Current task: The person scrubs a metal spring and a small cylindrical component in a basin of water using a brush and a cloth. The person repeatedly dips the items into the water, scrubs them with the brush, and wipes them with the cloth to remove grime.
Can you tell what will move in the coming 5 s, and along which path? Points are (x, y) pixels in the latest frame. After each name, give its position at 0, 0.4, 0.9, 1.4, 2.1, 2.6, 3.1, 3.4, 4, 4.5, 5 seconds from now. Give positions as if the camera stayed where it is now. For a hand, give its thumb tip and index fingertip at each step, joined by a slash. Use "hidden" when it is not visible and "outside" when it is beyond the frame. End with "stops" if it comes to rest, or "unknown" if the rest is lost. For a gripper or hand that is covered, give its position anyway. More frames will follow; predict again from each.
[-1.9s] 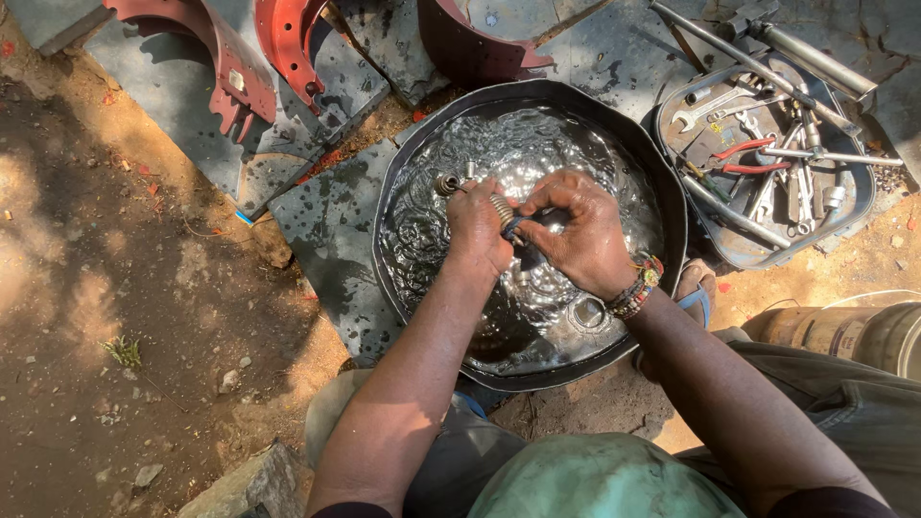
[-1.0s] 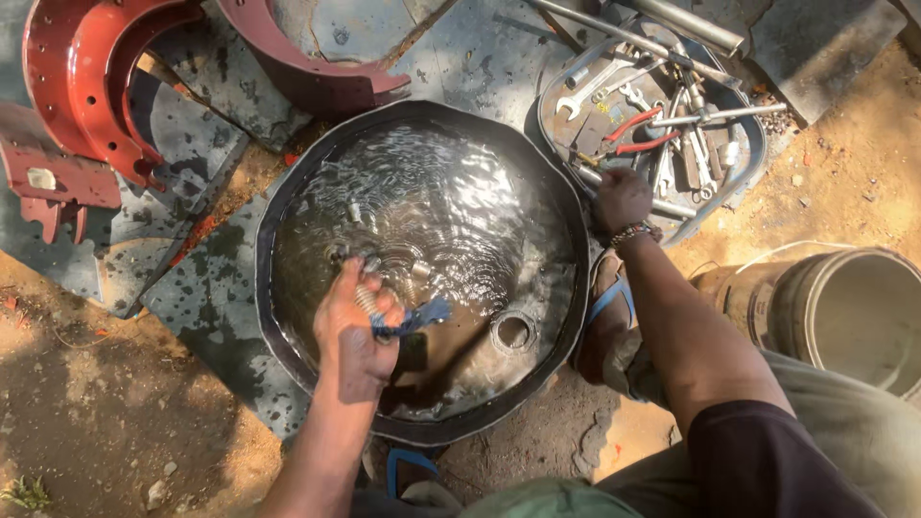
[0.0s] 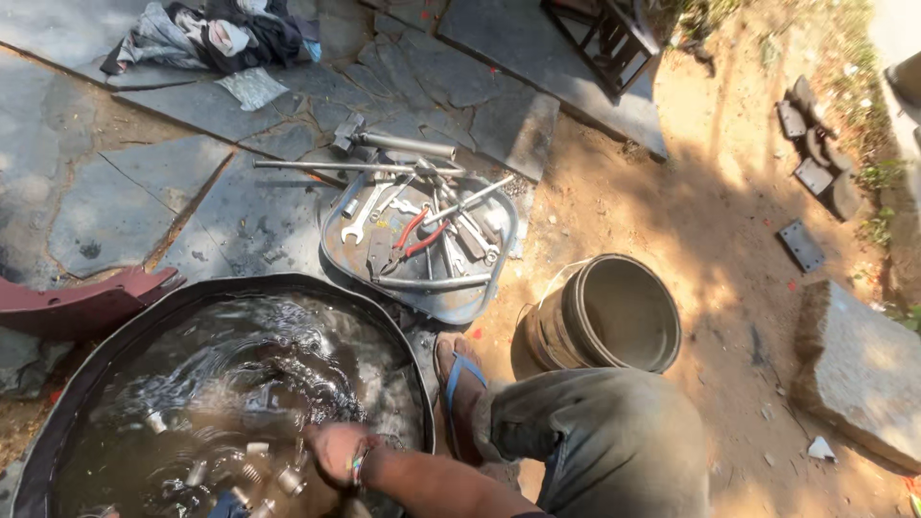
blue cloth rag: (227, 507) outside outside outside outside outside outside outside outside outside outside
green and yellow screwdriver: (316, 369) outside outside outside outside outside outside outside outside outside outside
left hand: (130, 461)/(160, 449) outside outside outside outside outside outside outside outside outside outside
right hand: (317, 447)/(315, 430) outside outside outside outside outside outside outside outside outside outside

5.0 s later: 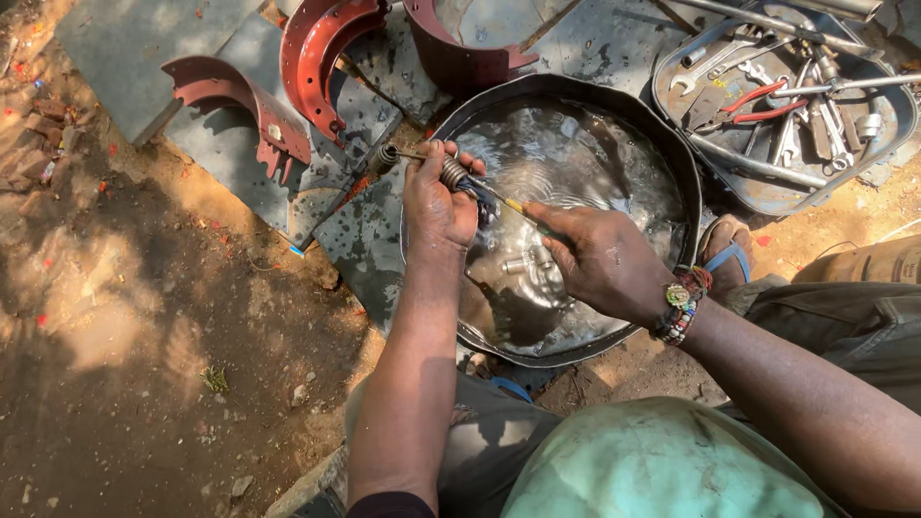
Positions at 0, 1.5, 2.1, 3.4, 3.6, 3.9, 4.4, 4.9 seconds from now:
double-coil metal spring: (449, 170) (450, 183) (416, 174) (395, 217) (434, 221) (436, 207) (402, 223) (446, 203)
blue cloth rag: (482, 199) (472, 195) (475, 197) (469, 214) (471, 224) (476, 220) (470, 235) (485, 205)
green and yellow screwdriver: (517, 207) (503, 219) (502, 225) (493, 233) (491, 235) (492, 235) (513, 251) (534, 267)
left hand: (433, 139)/(434, 145) (426, 141)/(440, 159) (414, 152)/(429, 167) (426, 196)/(418, 216) (422, 196)/(428, 193) (417, 195)/(435, 177) (432, 193)/(428, 219) (428, 195)/(431, 199)
right hand: (546, 245)/(525, 203) (506, 263)/(482, 195) (511, 255)/(479, 201) (510, 241)/(479, 217) (490, 245)/(473, 231) (494, 247)/(479, 245) (510, 254)/(480, 228) (507, 226)/(487, 209)

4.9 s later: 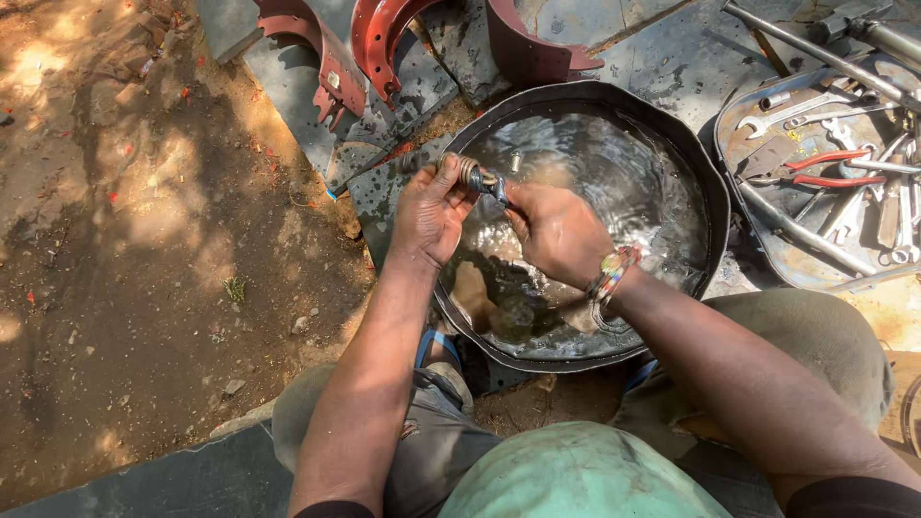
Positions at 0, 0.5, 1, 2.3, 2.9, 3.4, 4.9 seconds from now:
double-coil metal spring: (468, 173) (450, 165) (454, 165) (478, 177) (493, 167) (485, 166) (481, 183)
blue cloth rag: (497, 189) (491, 206) (490, 208) (506, 215) (507, 208) (522, 191) (511, 223)
green and yellow screwdriver: (532, 262) (548, 285) (540, 251) hidden hidden hidden hidden
left hand: (451, 160)/(456, 164) (467, 160)/(461, 162) (488, 160)/(466, 161) (507, 178)/(488, 189) (486, 168)/(502, 157) (479, 165)/(491, 156) (511, 184)/(481, 179)
right hand: (512, 216)/(498, 193) (496, 225)/(503, 245) (498, 241)/(506, 255) (512, 227)/(503, 212) (505, 225)/(500, 214) (515, 208)/(510, 192) (507, 236)/(527, 238)

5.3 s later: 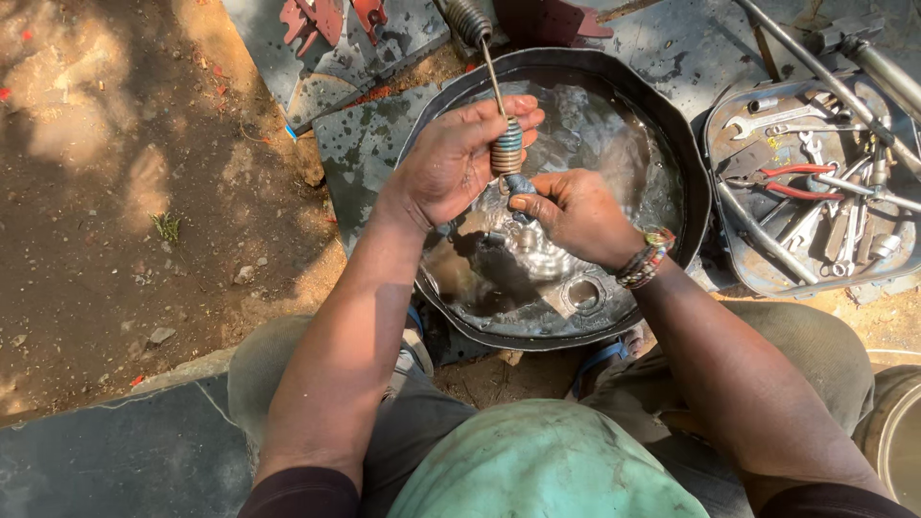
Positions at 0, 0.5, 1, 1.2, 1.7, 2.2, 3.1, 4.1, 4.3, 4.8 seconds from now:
double-coil metal spring: (505, 138) (479, 122) (480, 113) (477, 117) (477, 112) (489, 110) (498, 133) (431, 130) (443, 129) (477, 148)
blue cloth rag: (520, 187) (519, 180) (526, 172) (523, 169) (526, 161) (532, 165) (529, 177) (484, 217) (506, 209) (557, 239)
left hand: (495, 117)/(523, 108) (520, 117)/(486, 125) (514, 111)/(489, 108) (517, 104)/(488, 108) (515, 105)/(480, 99) (527, 116)/(500, 100) (521, 112)/(515, 114) (425, 98)/(411, 117) (433, 88)/(430, 111) (470, 112)/(476, 131)
right hand: (516, 202)/(520, 207) (517, 198)/(526, 187) (520, 185)/(525, 170) (520, 185)/(524, 169) (520, 180)/(528, 171) (522, 184)/(532, 183) (528, 197)/(531, 181) (518, 236)/(533, 235) (533, 228)/(543, 217) (578, 262)/(571, 256)

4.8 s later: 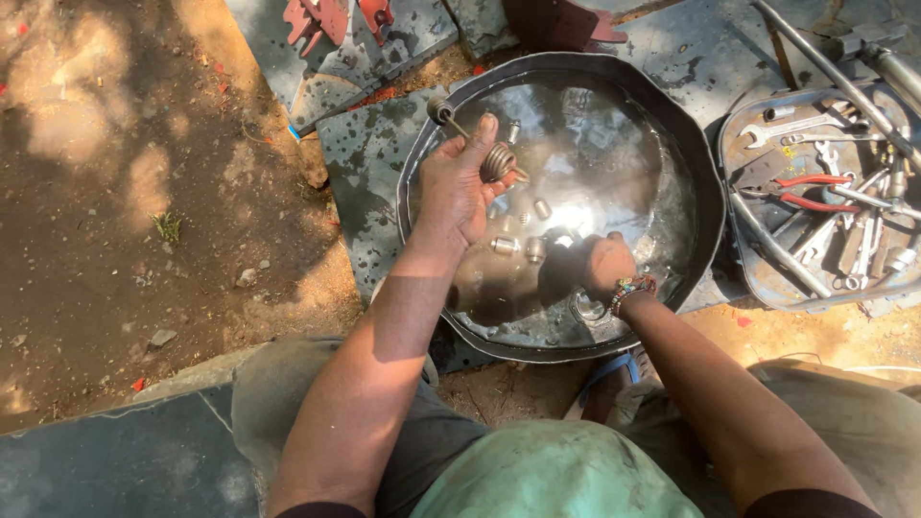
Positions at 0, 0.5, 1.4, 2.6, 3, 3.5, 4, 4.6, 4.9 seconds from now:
double-coil metal spring: (492, 158) (484, 177) (484, 196) (492, 207) (495, 216) (490, 247) (503, 228) (529, 172) (539, 169)
blue cloth rag: (564, 248) (573, 183) (565, 107) (526, 199) (533, 205) (617, 205) (615, 216) (567, 145) (543, 97)
green and yellow screwdriver: hidden (574, 224) hidden (506, 276) (502, 289) (509, 282) hidden hidden hidden
left hand: (488, 122)/(492, 141) (471, 151)/(491, 166) (475, 170)/(490, 180) (521, 218)/(513, 219) (521, 235)/(511, 234) (491, 227)/(497, 247) (493, 200)/(504, 206) (509, 158)/(511, 172) (516, 156)/(527, 173)
right hand: (585, 272)/(578, 265) (595, 180)/(592, 177) (582, 109)/(576, 100) (538, 198)/(530, 177) (552, 196)/(552, 192) (629, 220)/(623, 196) (614, 202)/(608, 196) (591, 98)/(562, 106) (522, 103)/(534, 99)

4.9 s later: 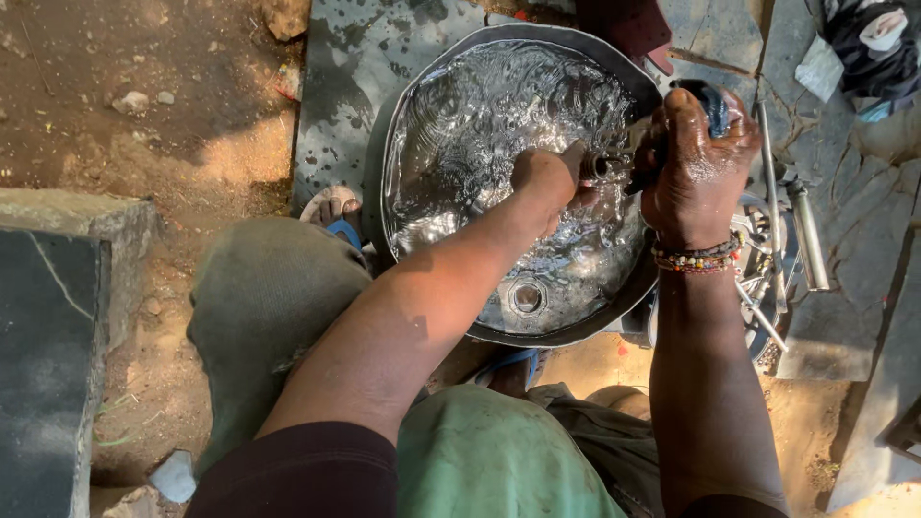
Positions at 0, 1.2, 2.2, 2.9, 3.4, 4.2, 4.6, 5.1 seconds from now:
double-coil metal spring: (593, 167) (607, 167) (592, 187) (589, 190) (588, 194) (537, 158) (504, 152) (515, 170)
blue cloth rag: (701, 107) (606, 210) (686, 194) (636, 218) (642, 219) (550, 202) (542, 165) (557, 155)
green and yellow screwdriver: hidden hidden hidden hidden hidden (515, 254) (497, 259) (541, 217)
left hand: (582, 142)/(576, 163) (591, 198)/(573, 160) (611, 215)/(595, 170) (601, 215)/(603, 177) (594, 212)/(608, 173) (552, 154)/(543, 155) (525, 161)/(514, 150) (531, 186)/(526, 157)
right hand: (678, 99)/(684, 101) (596, 192)/(597, 191) (674, 209)/(685, 188) (626, 225)/(626, 200) (626, 209)/(646, 198) (562, 227)/(563, 226) (505, 273)/(516, 262) (551, 193)/(554, 195)

